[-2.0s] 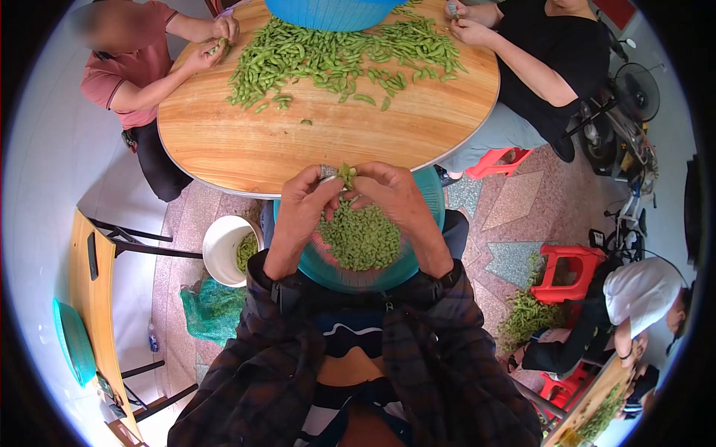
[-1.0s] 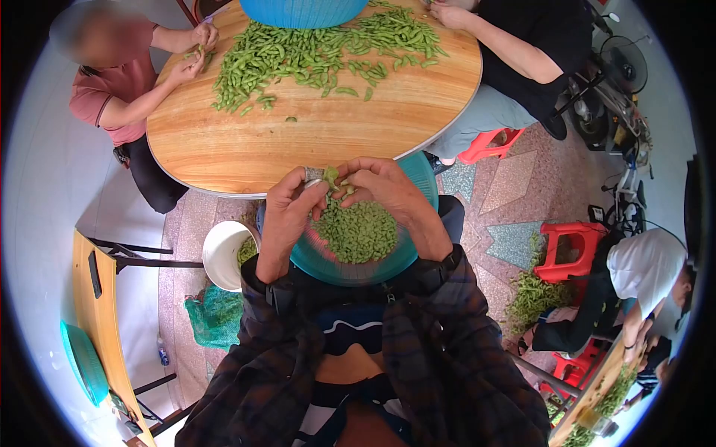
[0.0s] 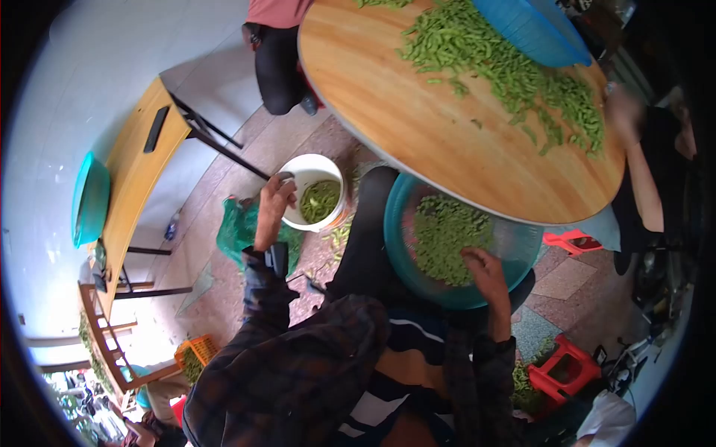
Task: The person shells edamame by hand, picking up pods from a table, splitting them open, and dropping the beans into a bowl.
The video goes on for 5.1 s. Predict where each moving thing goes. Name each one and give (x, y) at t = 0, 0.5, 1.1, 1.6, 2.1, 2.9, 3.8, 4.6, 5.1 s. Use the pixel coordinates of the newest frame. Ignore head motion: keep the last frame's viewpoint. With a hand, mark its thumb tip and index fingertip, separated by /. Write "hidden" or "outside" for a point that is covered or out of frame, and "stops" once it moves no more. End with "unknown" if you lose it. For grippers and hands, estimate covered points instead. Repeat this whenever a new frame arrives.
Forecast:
green edamame pod: hidden hidden hidden hidden (434, 72) (489, 152) (498, 168) (496, 170) (493, 173)
left hand: (291, 187)/(293, 188) (357, 122)/(358, 125) (400, 103)/(392, 99) (400, 104)/(393, 99) (400, 105)/(396, 101) (478, 159)/(480, 157) (487, 175)/(492, 171) (489, 177)/(491, 178) (488, 182)/(487, 183)
right hand: (467, 259)/(463, 254) (489, 154)/(485, 152) (414, 56)/(418, 45) (406, 53)/(410, 47) (457, 41)/(449, 50) (490, 170)/(490, 149) (500, 189)/(510, 163) (500, 194)/(510, 166) (500, 197)/(498, 177)

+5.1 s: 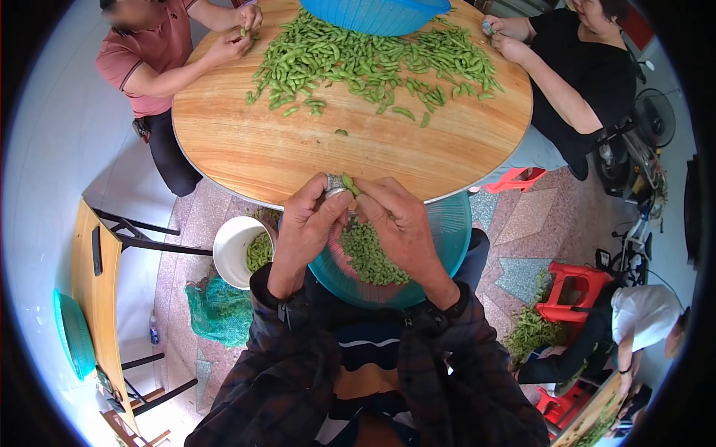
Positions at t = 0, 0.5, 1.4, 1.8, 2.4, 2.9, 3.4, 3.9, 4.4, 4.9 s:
green edamame pod: (349, 183) (352, 184) (365, 204) (361, 192) (362, 197) (366, 201) (368, 214) (366, 199) (368, 206) (371, 203)
left hand: (346, 195)/(348, 195) (348, 194)/(344, 199) (359, 205)/(355, 212) (354, 197)/(354, 201) (354, 203)/(359, 205) (356, 205)/(362, 206) (350, 212)/(360, 210) (357, 208)/(356, 215) (359, 214)/(358, 217) (362, 210)/(361, 214)
right hand: (365, 202)/(358, 183) (368, 196)/(357, 182) (376, 202)/(367, 200) (369, 215)/(362, 186) (372, 215)/(359, 191) (385, 215)/(366, 199) (388, 219)/(373, 215) (373, 211)/(364, 195) (379, 204)/(363, 208) (379, 197)/(368, 205)

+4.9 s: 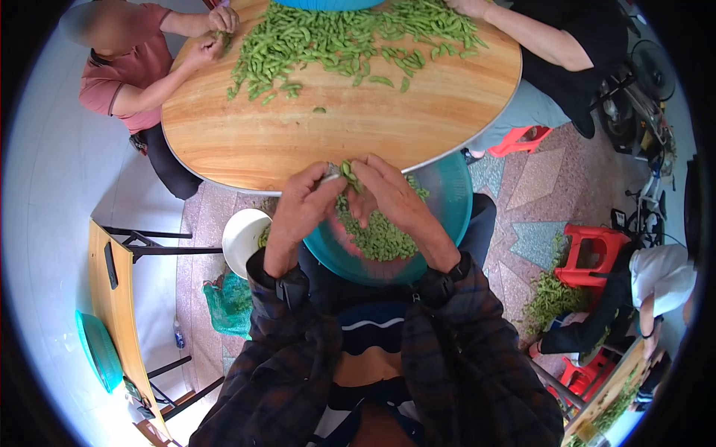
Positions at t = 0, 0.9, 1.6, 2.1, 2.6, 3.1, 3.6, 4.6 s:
green edamame pod: (349, 174) (349, 167) (351, 171) (355, 170) (350, 167) (249, 215) hidden hidden
left hand: (341, 183)/(341, 188) (340, 177)/(341, 182) (342, 181)/(338, 185) (347, 177)/(343, 182) (341, 174)/(339, 178) (244, 222)/(247, 229) (221, 255)/(223, 256) (247, 137)/(245, 132)
right hand: (354, 167)/(347, 177) (352, 164)/(350, 173) (357, 171)/(347, 174) (362, 172)/(354, 178) (375, 176)/(352, 173) (379, 207)/(363, 200) (390, 223)/(386, 218) (264, 47)/(259, 39)

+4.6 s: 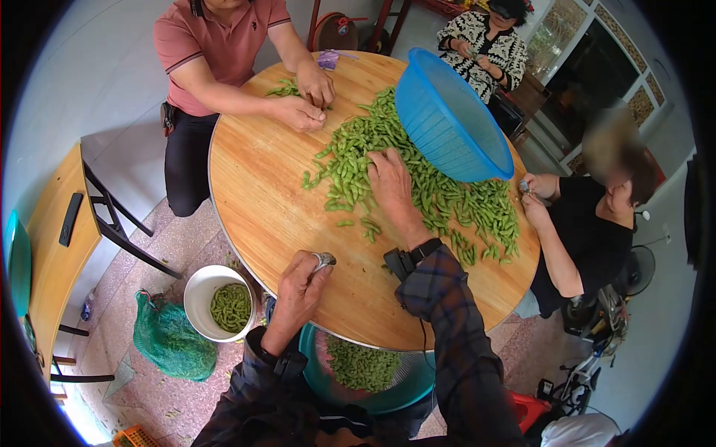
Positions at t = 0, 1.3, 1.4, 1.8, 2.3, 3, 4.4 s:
green edamame pod: hidden (397, 307) (399, 308) (400, 315) (400, 321) (399, 326) (394, 325)
left hand: (329, 270)/(328, 262) (388, 321)/(391, 313) (390, 323)/(393, 313) (389, 327)/(395, 317) (389, 331)/(394, 324) (389, 333)/(394, 327) (385, 329)/(386, 332)
right hand: (373, 168)/(373, 155) (401, 328)/(407, 310) (403, 329)/(409, 312) (407, 335)/(413, 317) (409, 337)/(414, 322) (407, 341)/(413, 325) (405, 327)/(389, 316)

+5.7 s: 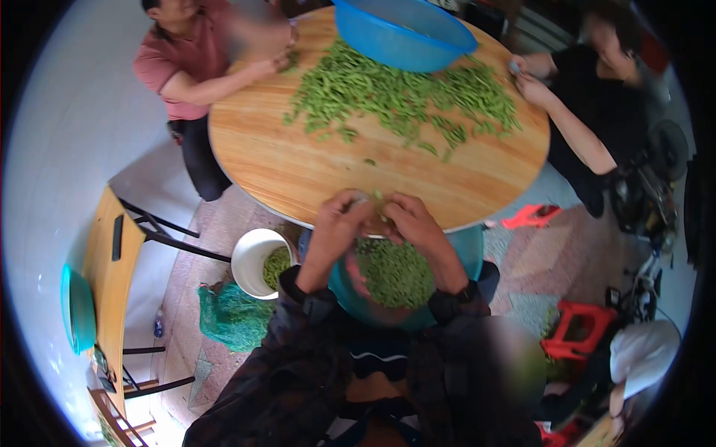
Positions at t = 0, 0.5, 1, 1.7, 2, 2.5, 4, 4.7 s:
green edamame pod: (378, 202) (380, 203) (396, 218) (399, 226) (398, 226) (398, 230) (380, 268) hidden
left hand: (370, 205)/(371, 210) (374, 206)/(375, 210) (389, 224)/(384, 227) (391, 233)/(388, 236) (391, 233)/(388, 236) (392, 235)/(389, 238) (379, 275)/(369, 280) (241, 269)/(244, 270)
right hand: (384, 208)/(375, 213) (398, 231)/(390, 223) (403, 229)/(401, 215) (405, 239)/(401, 221) (404, 238)/(400, 220) (404, 235)/(398, 228) (402, 270)/(398, 259) (413, 291)/(409, 280)

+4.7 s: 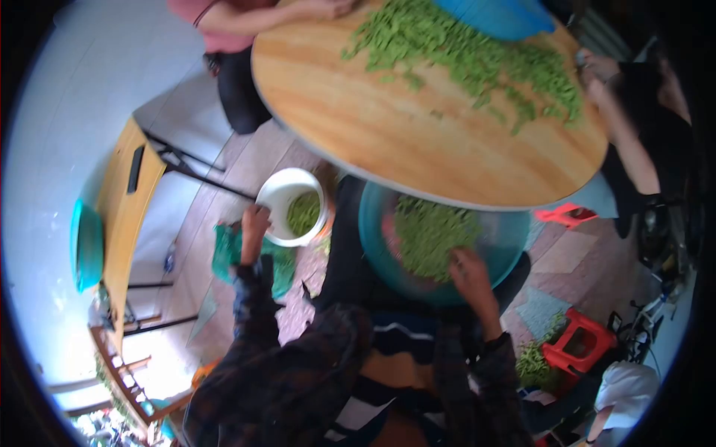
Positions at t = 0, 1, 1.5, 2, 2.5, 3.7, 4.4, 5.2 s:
green edamame pod: hidden hidden hidden (427, 80) (422, 126) (429, 151) (430, 159) (434, 161)
left hand: (268, 210)/(270, 211) (365, 119)/(361, 110) (365, 119)/(360, 112) (376, 127)/(377, 122) (412, 136)/(416, 130) (421, 165)/(427, 153) (425, 169)/(429, 165) (427, 171)/(428, 170)
right hand: (454, 265)/(452, 252) (403, 47)/(401, 39) (415, 49)/(414, 41) (432, 75)/(427, 74) (435, 132)/(427, 127) (441, 166)/(439, 150) (443, 176)/(441, 155) (441, 182)/(444, 156)

